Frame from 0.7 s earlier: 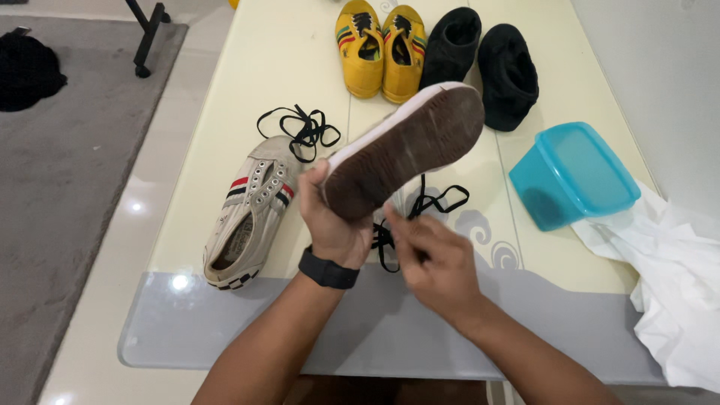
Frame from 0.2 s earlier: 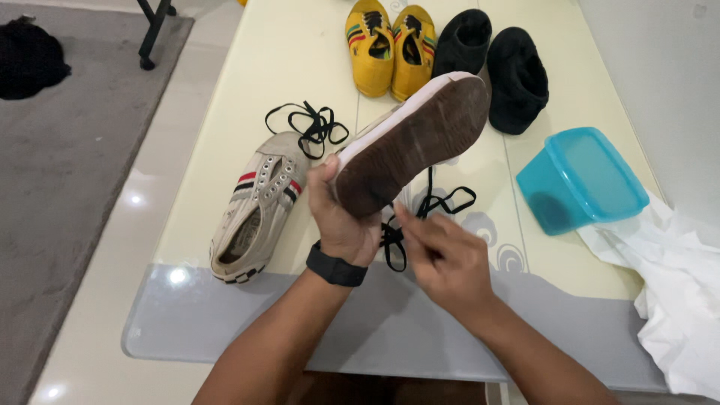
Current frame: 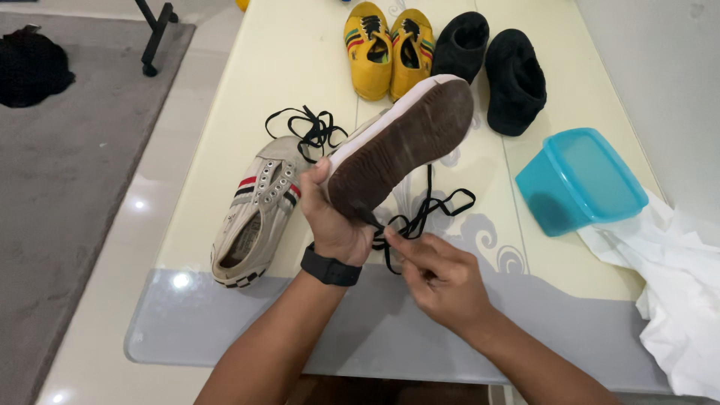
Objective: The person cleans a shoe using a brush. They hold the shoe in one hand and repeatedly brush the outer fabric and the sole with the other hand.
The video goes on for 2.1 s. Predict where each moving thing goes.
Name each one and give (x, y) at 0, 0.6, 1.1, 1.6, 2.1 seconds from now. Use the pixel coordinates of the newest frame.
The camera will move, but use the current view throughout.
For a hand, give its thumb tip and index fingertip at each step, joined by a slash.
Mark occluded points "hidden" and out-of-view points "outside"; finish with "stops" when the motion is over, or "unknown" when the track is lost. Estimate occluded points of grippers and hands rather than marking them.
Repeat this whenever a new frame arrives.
beige sneaker with brown sole: (399, 146) (404, 150) (418, 153) (409, 149) (410, 150)
small dark brush: (375, 223) (369, 226) (382, 197) (394, 209) (408, 181)
left hand: (325, 170)/(346, 156) (328, 172)/(353, 158) (351, 166)/(377, 148) (332, 166)/(355, 151) (335, 169)/(357, 155)
right hand: (408, 260)/(391, 246) (397, 259)/(379, 243) (410, 233)/(395, 215) (421, 247)/(407, 230) (433, 216)/(421, 198)

